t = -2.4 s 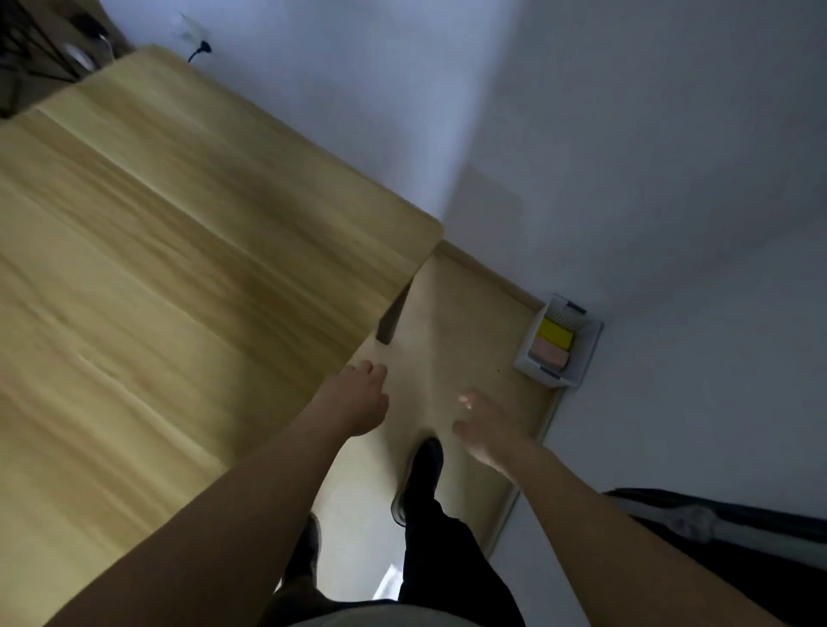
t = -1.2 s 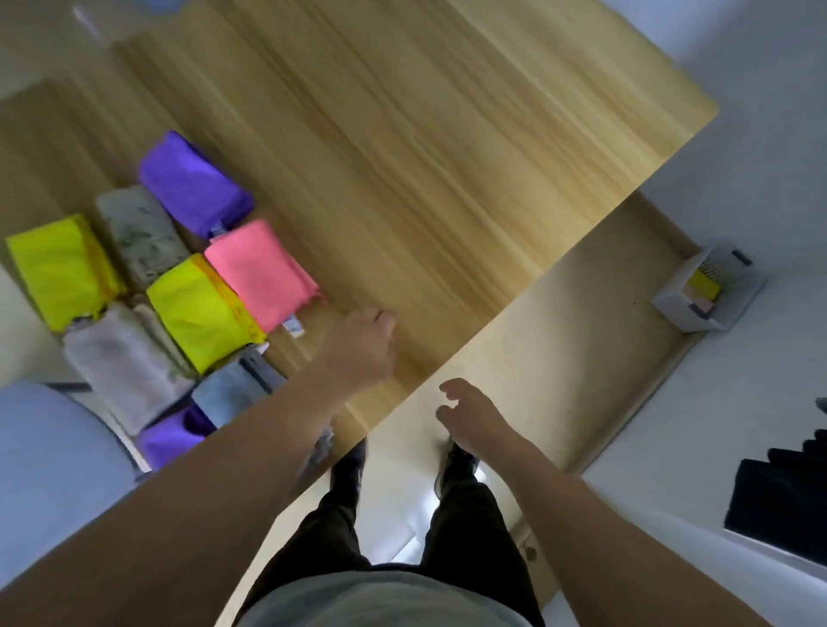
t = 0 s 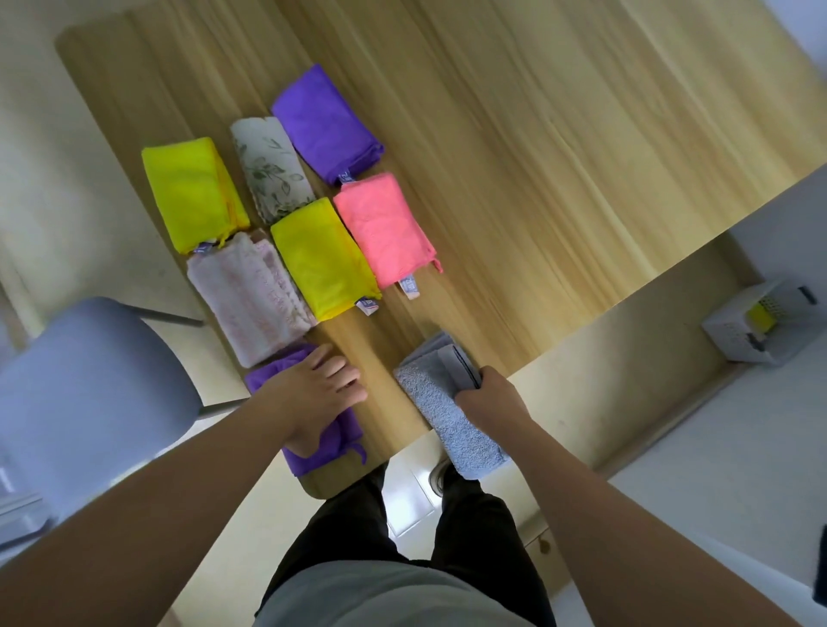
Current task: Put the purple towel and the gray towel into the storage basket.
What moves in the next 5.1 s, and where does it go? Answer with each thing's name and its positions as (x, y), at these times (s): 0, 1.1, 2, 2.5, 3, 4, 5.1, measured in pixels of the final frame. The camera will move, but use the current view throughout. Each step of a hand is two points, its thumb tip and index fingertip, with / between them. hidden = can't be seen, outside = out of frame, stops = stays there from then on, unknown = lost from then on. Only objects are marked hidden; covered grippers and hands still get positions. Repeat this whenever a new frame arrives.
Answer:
purple towel with loop: (308, 414) (779, 438) outside outside outside (772, 329) (752, 334)
gray towel: (448, 406) (809, 543) outside outside outside (741, 350) (737, 351)
left hand: (312, 424)/(355, 390) (737, 389)/(737, 391) outside outside outside (765, 332)/(763, 333) (742, 336)/(742, 340)
right hand: (463, 398)/(468, 388) (810, 556)/(790, 531) outside outside outside (751, 352)/(744, 353) (749, 355)/(742, 355)

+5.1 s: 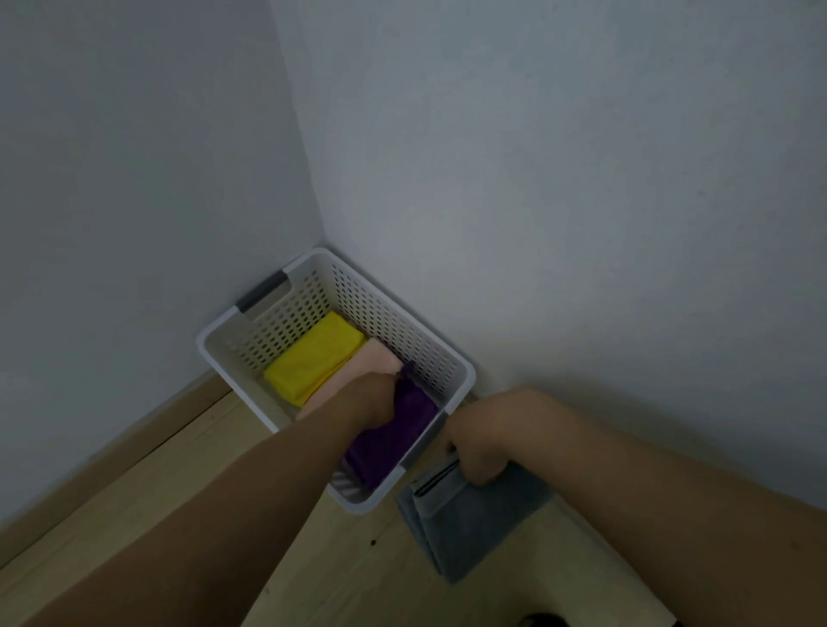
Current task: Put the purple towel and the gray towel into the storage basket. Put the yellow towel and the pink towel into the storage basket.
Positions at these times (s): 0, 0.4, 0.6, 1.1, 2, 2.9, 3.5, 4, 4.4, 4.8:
purple towel with loop: (393, 432) (372, 435) (372, 435) hidden hidden hidden hidden hidden hidden hidden
gray towel: (472, 512) (461, 504) (441, 472) (376, 442) (379, 444) (382, 443) (377, 433) stops
left hand: (384, 402)/(387, 389) (365, 397)/(363, 393) (322, 388)/(326, 382) (280, 364)/(282, 375) (281, 389)/(281, 396) (329, 414)/(325, 406) (254, 364)/(264, 358) unknown
right hand: (469, 465)/(458, 452) (456, 451)/(447, 449) (444, 413)/(428, 415) (366, 401)/(356, 391) (373, 419)/(371, 408) (370, 418)/(369, 401) (370, 375)/(355, 338) unknown

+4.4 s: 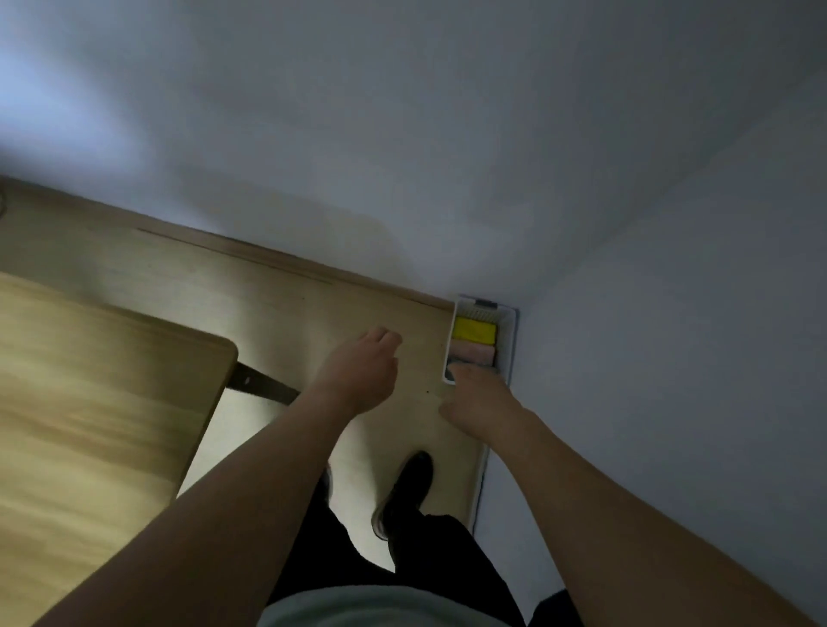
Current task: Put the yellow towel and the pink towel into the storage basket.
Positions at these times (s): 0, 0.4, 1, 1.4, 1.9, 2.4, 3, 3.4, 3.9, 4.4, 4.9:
yellow towel: hidden hidden outside outside outside outside outside outside outside (337, 444) (423, 315)
bright pink towel: hidden hidden outside outside outside outside outside outside outside (389, 615) (453, 434)
left hand: (394, 355)/(398, 335) (173, 494)/(187, 467) outside outside outside outside outside outside outside (329, 444)/(325, 423) (424, 299)/(419, 296)
right hand: (440, 407)/(445, 385) (269, 529)/(288, 481) outside outside outside outside outside outside outside unknown

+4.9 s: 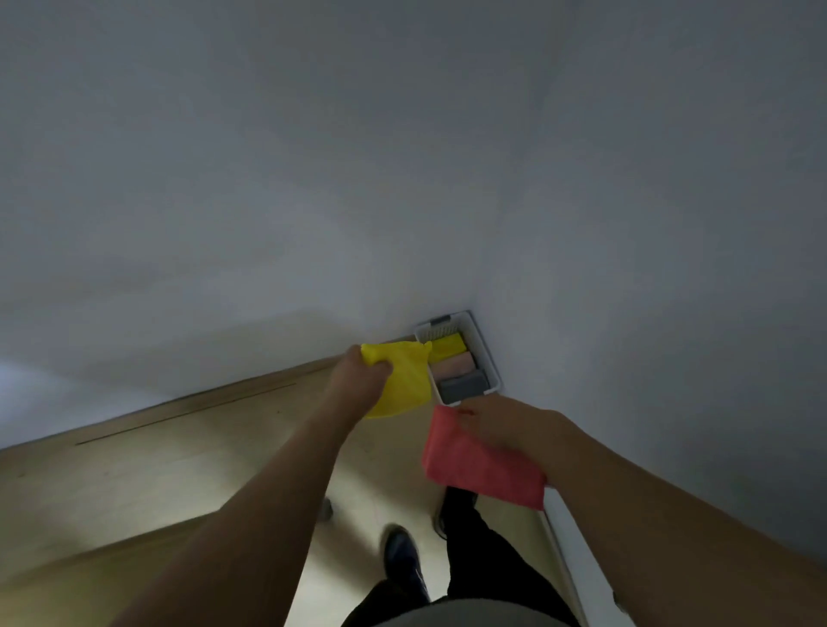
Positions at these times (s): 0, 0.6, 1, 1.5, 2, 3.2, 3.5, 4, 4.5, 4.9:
yellow towel: (397, 376) (419, 335) (443, 341) (450, 346) (448, 348) (442, 344) stops
bright pink towel: (481, 460) (455, 382) (472, 386) (476, 384) (482, 389) (447, 369) stops
left hand: (390, 364)/(384, 363) (409, 325)/(405, 323) (436, 337)/(433, 335) (449, 337)/(440, 330) (433, 341)/(432, 338) (416, 356)/(424, 349) (415, 356)/(424, 350) (417, 357)/(424, 351) (422, 342)/(423, 330) (432, 309)/(426, 297)
right hand: (452, 413)/(455, 423) (449, 360)/(443, 358) (462, 368)/(465, 366) (467, 362)/(474, 357) (475, 368)/(479, 366) (445, 359)/(444, 352) (445, 364)/(441, 356) (442, 363)/(439, 358) (452, 356)/(449, 342) (487, 333)/(483, 314)

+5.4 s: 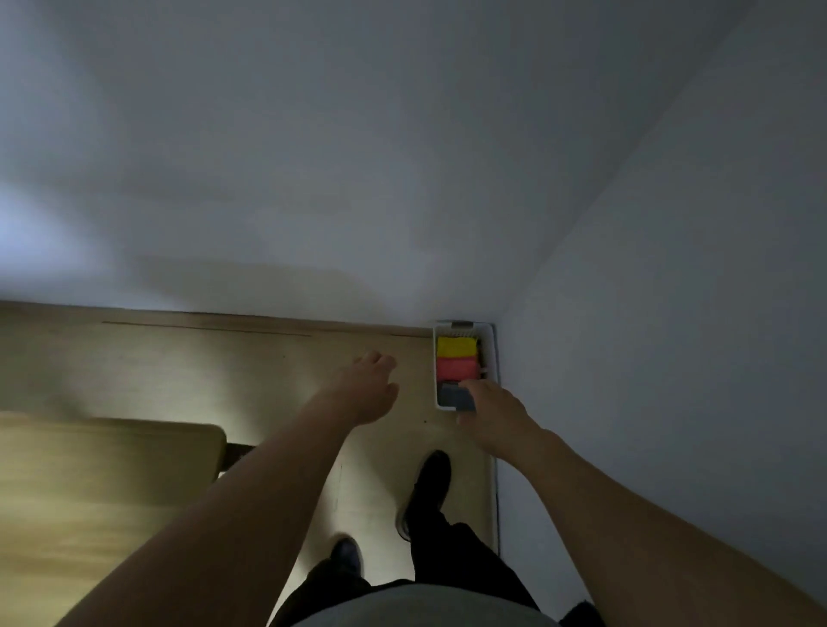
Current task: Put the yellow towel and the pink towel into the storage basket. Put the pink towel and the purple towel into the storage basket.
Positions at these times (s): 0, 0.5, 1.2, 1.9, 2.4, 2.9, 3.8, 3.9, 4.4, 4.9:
pale pink patterned towel: hidden hidden hidden outside outside outside outside outside outside (313, 505)
purple towel with tag: hidden hidden outside outside outside outside outside outside outside (411, 616)
left hand: (397, 380)/(392, 357) (237, 574)/(234, 541) outside outside outside outside outside outside outside (303, 472)/(315, 461)
right hand: (458, 414)/(458, 385) (319, 590)/(315, 533) outside outside outside outside outside outside outside (422, 567)/(417, 557)

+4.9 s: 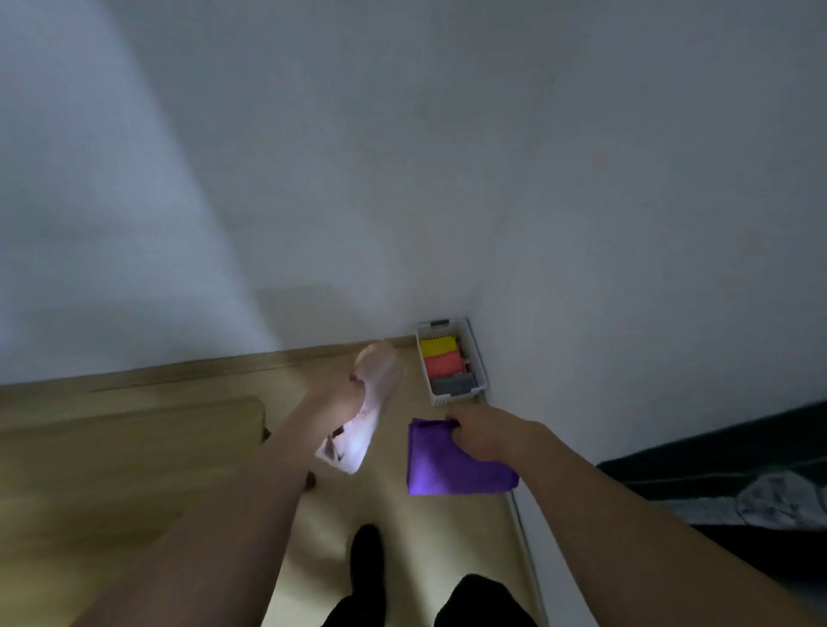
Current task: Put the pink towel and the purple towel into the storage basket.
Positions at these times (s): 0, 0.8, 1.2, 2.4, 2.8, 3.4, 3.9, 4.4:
pale pink patterned towel: (362, 406) (436, 267) (441, 301) (447, 340) stops
purple towel with tag: (456, 460) (484, 322) (464, 344) (446, 374) (447, 381) (444, 372) stops
left hand: (350, 380)/(355, 380) (430, 254)/(433, 254) (432, 295)/(436, 296) (451, 344)/(457, 340) (450, 348)/(454, 341) (426, 343)/(426, 343) stops
right hand: (456, 428)/(450, 432) (489, 302)/(480, 310) (467, 325)/(465, 337) (446, 361)/(442, 361) (449, 368)/(447, 370) (444, 357)/(444, 360) (443, 352)/(442, 355) (442, 362)/(442, 353)

